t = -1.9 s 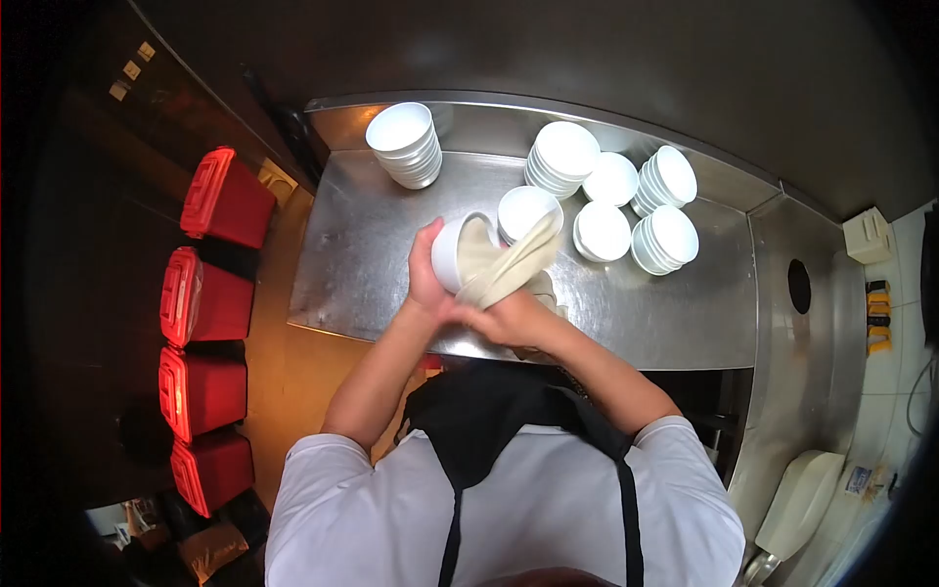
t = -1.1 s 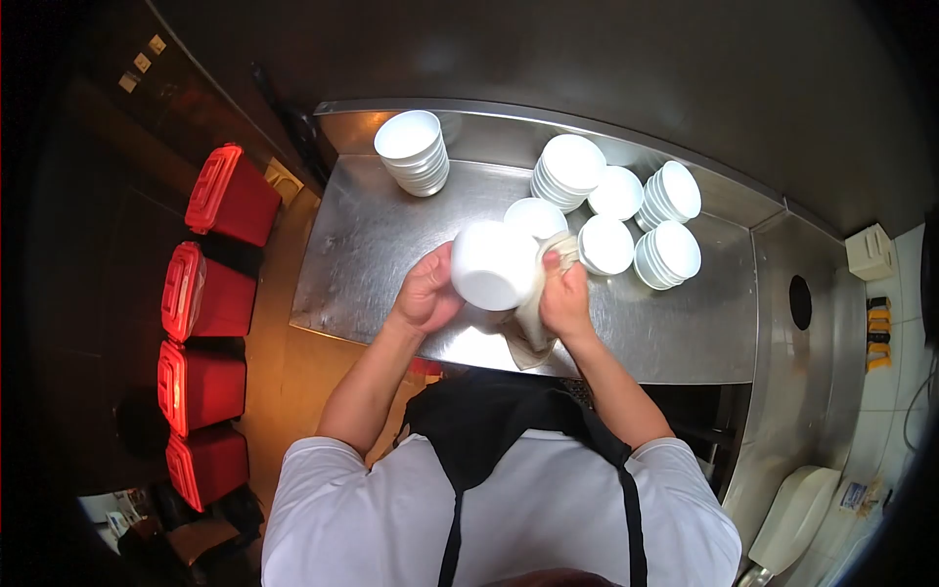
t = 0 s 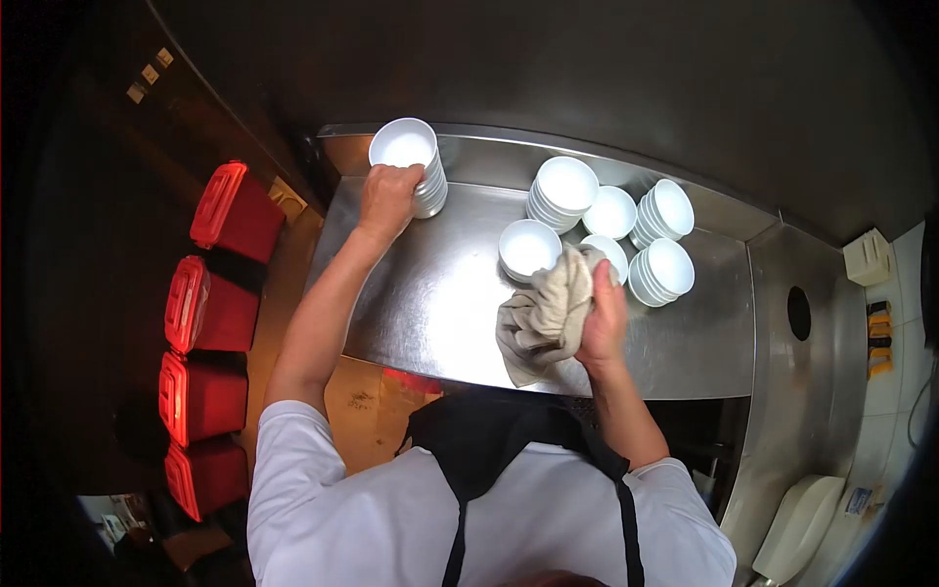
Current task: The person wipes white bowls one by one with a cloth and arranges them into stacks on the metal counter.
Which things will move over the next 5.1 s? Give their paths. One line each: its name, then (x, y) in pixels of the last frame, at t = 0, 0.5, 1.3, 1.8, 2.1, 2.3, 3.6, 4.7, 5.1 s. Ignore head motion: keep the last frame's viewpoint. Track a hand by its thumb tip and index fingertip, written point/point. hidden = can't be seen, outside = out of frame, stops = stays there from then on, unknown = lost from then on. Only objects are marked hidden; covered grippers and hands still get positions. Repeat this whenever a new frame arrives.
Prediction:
beige cloth: (549, 311) (619, 322) (559, 277) (543, 325) (520, 310) (520, 289) (516, 301) (591, 332) (593, 332)
white bowl: (530, 247) (531, 245) (547, 278) (520, 278) (484, 268) (481, 271) (477, 262) (404, 150) (404, 150)
left hand: (415, 179)/(421, 178) (530, 282)/(534, 259) (541, 302)/(550, 295) (497, 298)/(513, 288) (478, 264)/(484, 232) (472, 254)/(487, 232) (471, 283)/(487, 274) (466, 201)/(462, 173) (518, 290)/(515, 289)
right hand: (608, 263)/(573, 252) (706, 298)/(661, 268) (572, 257)/(558, 245) (556, 230)/(533, 231) (497, 285)/(496, 260) (468, 318)/(477, 273) (497, 309)/(501, 281) (693, 297)/(654, 278) (677, 295)/(634, 281)

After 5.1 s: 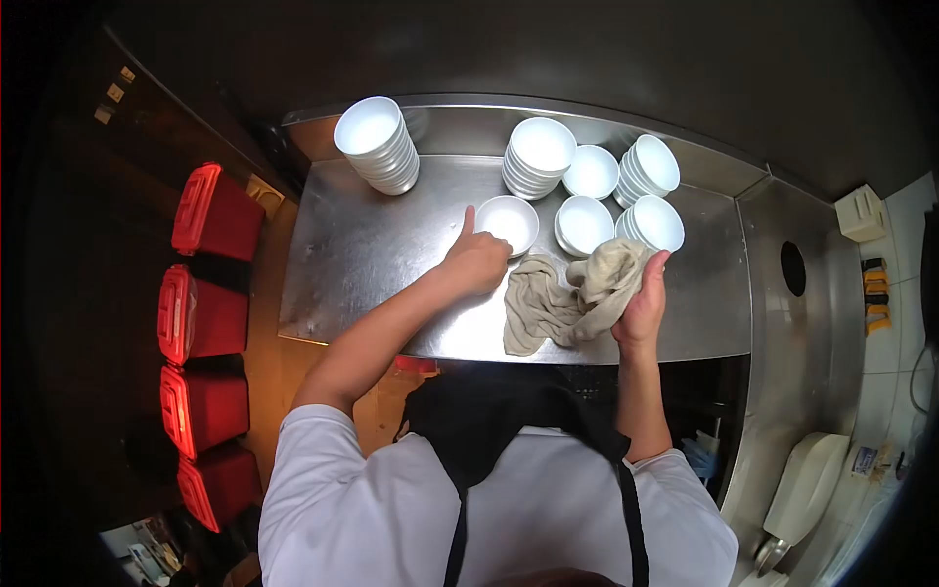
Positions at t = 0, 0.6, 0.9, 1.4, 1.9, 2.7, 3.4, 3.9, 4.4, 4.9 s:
beige cloth: (581, 298) (562, 286) (543, 290) (547, 301) (511, 268) (504, 293) (506, 293) (514, 308) (534, 311) (518, 293)
white bowl: (506, 226) (521, 217) (525, 232) (509, 247) (462, 246) (457, 270) (468, 240) (450, 167) (463, 168) (463, 168)
white bowl: hidden (492, 221) (492, 221) (492, 221) (492, 221) (492, 221) (492, 221) (492, 221) (477, 232) (419, 238)
left hand: (500, 259)/(497, 259) (518, 241)/(520, 235) (529, 270)/(536, 260) (475, 249)/(489, 222) (437, 227)/(465, 210) (432, 240)/(458, 231) (466, 286)/(465, 275) (464, 196)/(467, 191) (491, 265)/(490, 256) (446, 272)/(456, 264)
right hand: (668, 253)/(620, 241) (571, 272)/(575, 244) (551, 220)/(531, 213) (548, 200)/(528, 201) (447, 284)/(459, 252) (480, 240)/(475, 244) (501, 234)/(466, 240) (542, 277)/(523, 267) (547, 296)/(549, 269) (459, 279)/(451, 264)

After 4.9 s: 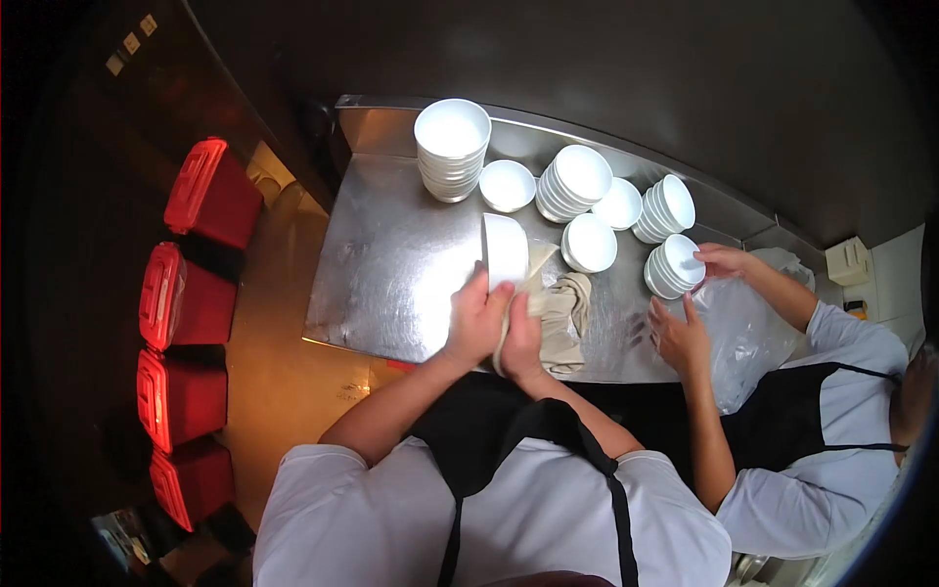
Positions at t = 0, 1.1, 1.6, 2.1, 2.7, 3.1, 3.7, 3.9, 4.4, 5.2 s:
beige cloth: (555, 311) (535, 323) (551, 319) (575, 322) (551, 322) (549, 324) (527, 301) stops
white bowl: (452, 129) (452, 129) (452, 129) (452, 129) (452, 129) (452, 129) (452, 129) (437, 121) (391, 130) (373, 115)
white bowl: (503, 252) (478, 304) (513, 300) (560, 290) (513, 177) (511, 184) stops
tall stack of white bowls: (450, 157) (450, 157) (450, 157) (450, 157) (450, 157) (450, 157) (450, 157) (443, 147) (401, 154) (381, 143)
left hand: (504, 286)/(512, 279) (465, 267)/(503, 275) (474, 285)/(503, 276) (548, 333)/(555, 324) (512, 209)/(512, 211) (512, 215)/(513, 212) (413, 192)/(399, 169) (419, 141)/(415, 109) (376, 149)/(372, 121) (350, 134)/(354, 112)
right hand: (517, 294)/(503, 279) (471, 346)/(472, 326) (576, 279)/(569, 282) (592, 250)/(560, 254) (575, 302)/(561, 296) (551, 311)/(543, 308) (504, 194)/(501, 178) (511, 130)/(493, 135) (435, 145)/(437, 142) (500, 198)/(516, 201)

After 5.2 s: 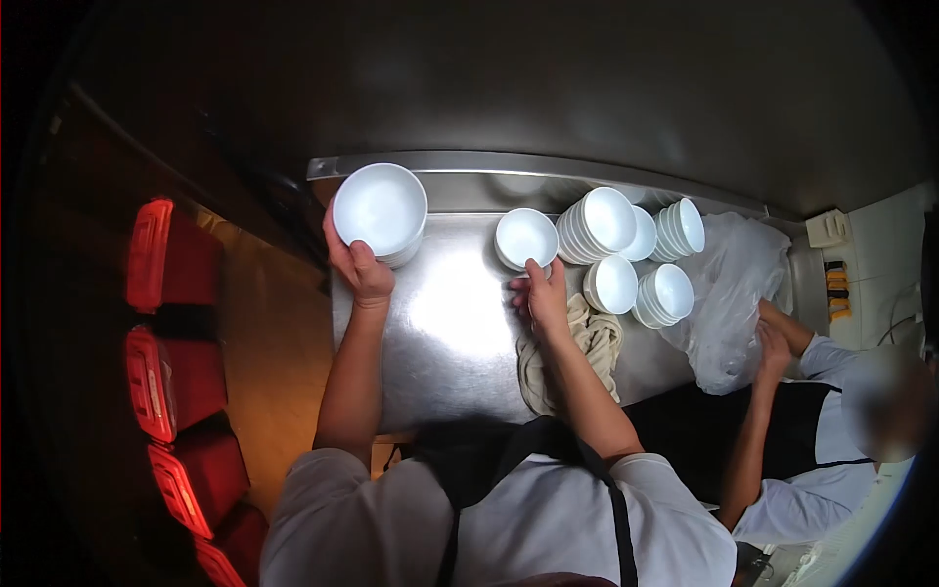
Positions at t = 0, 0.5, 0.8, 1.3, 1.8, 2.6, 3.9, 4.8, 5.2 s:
beige cloth: (581, 352) (581, 352) (588, 366) (608, 380) (613, 372) (646, 372) (584, 381) (586, 389) (590, 388)
white bowl: (527, 238) (462, 230) (462, 230) (462, 230) (462, 230) (462, 230) (462, 230) (462, 230) hidden
white bowl: (613, 283) (613, 283) (613, 283) (609, 289) (613, 289) hidden (538, 350) (570, 359) (473, 231)
left hand: (355, 240)/(342, 194) (426, 323)/(376, 270) (597, 336)/(610, 323) (599, 321)/(595, 321) (604, 323)/(603, 322) (621, 389)/(626, 378) (536, 326)/(553, 317) (532, 356)/(543, 326) (497, 261)/(494, 249)
right hand: (529, 261)/(539, 253) (505, 304)/(521, 278) (552, 385)/(567, 367) (647, 383)/(639, 364) (647, 359)/(640, 353) (641, 376)/(651, 354) (551, 410)/(544, 383) (620, 329)/(601, 328) (630, 363)/(612, 356)

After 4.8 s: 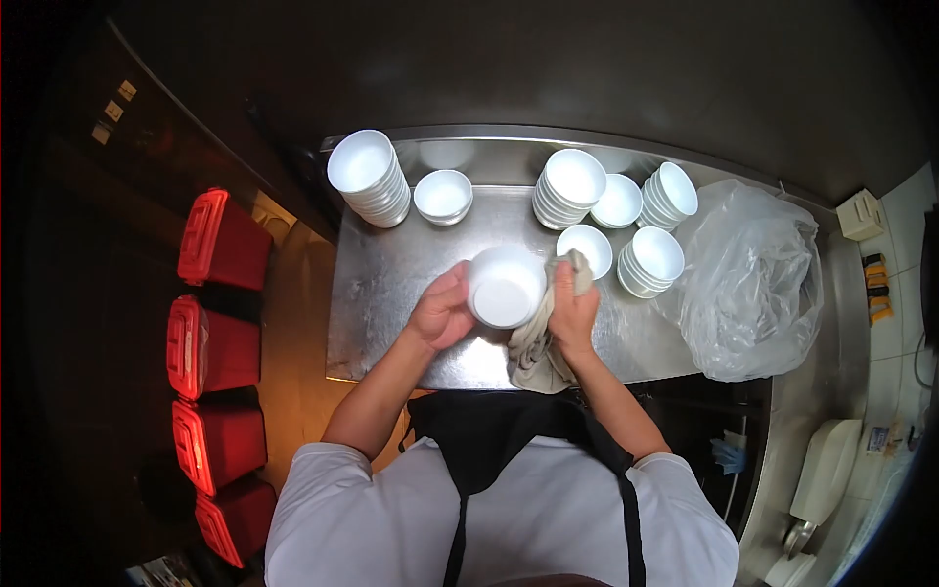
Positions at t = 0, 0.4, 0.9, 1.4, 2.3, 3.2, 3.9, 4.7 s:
beige cloth: (540, 335) (541, 331) (575, 348) (576, 329) (524, 322) (514, 310) (562, 306) (533, 308)
white bowl: (506, 286) (442, 186) (443, 190) (443, 190) (443, 190) (443, 190) (443, 190) hidden
white bowl: (584, 249) (584, 249) (584, 253) (577, 270) (525, 268) (509, 272) (529, 267) (449, 177)
left hand: (463, 274)/(483, 255) (463, 213)/(461, 203) (567, 291)/(574, 275) (569, 305)/(575, 299) (514, 243)/(535, 241) (499, 249)/(513, 236) (484, 256)/(515, 244) (469, 212)/(471, 208)
right hand: (566, 264)/(553, 269) (577, 300)/(563, 298) (628, 316)/(614, 311) (607, 248)/(587, 247) (506, 320)/(509, 295) (511, 317)/(508, 298) (581, 261)/(572, 254) (550, 264)/(529, 271)

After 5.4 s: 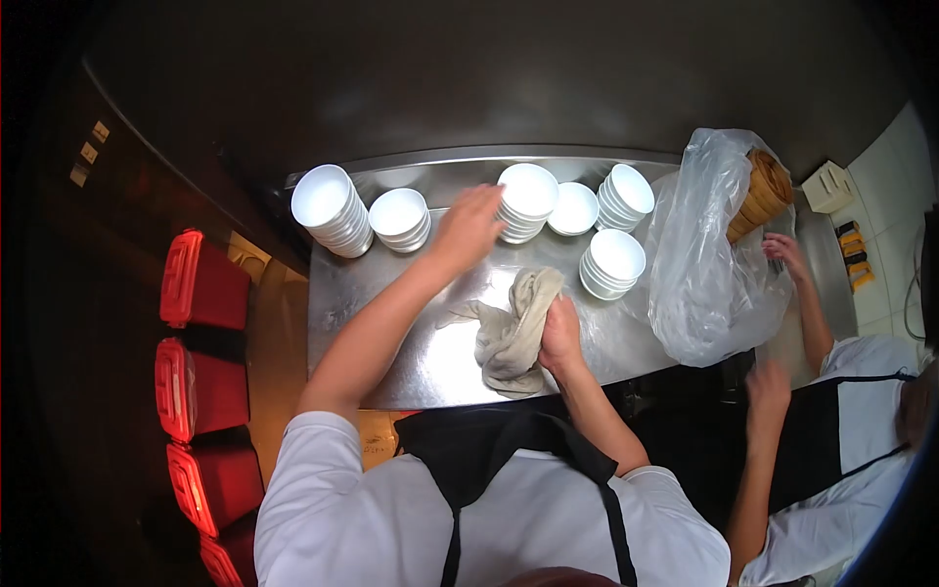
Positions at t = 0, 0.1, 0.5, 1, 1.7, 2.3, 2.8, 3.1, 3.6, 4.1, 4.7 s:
beige cloth: (514, 329) (514, 329) (530, 336) (525, 285) (506, 306) (478, 308) (462, 337) (510, 314) (509, 288) (505, 328) (514, 331)
white bowl: (528, 191) (528, 190) (528, 176) (501, 269) (488, 268) (455, 272) (459, 283) (472, 287) (492, 296) (399, 200) (400, 210)
left hand: (506, 223)/(501, 186) (535, 223)/(536, 195) (541, 196)/(536, 202) (509, 300)/(522, 298) (501, 278)/(498, 242) (445, 266)/(458, 250) (441, 258)/(471, 260) (435, 261)/(474, 252) (496, 303)/(505, 293) (420, 228)/(422, 226) (534, 229)/(530, 211)
right hand: (548, 284)/(525, 285) (545, 288)/(525, 287) (583, 293)/(566, 283) (531, 254)/(519, 250) (504, 307)/(499, 286) (465, 326)/(467, 312) (462, 352)/(451, 330) (514, 281)/(504, 270) (513, 279)/(517, 246) (529, 278)/(506, 282) (537, 297)/(517, 297)

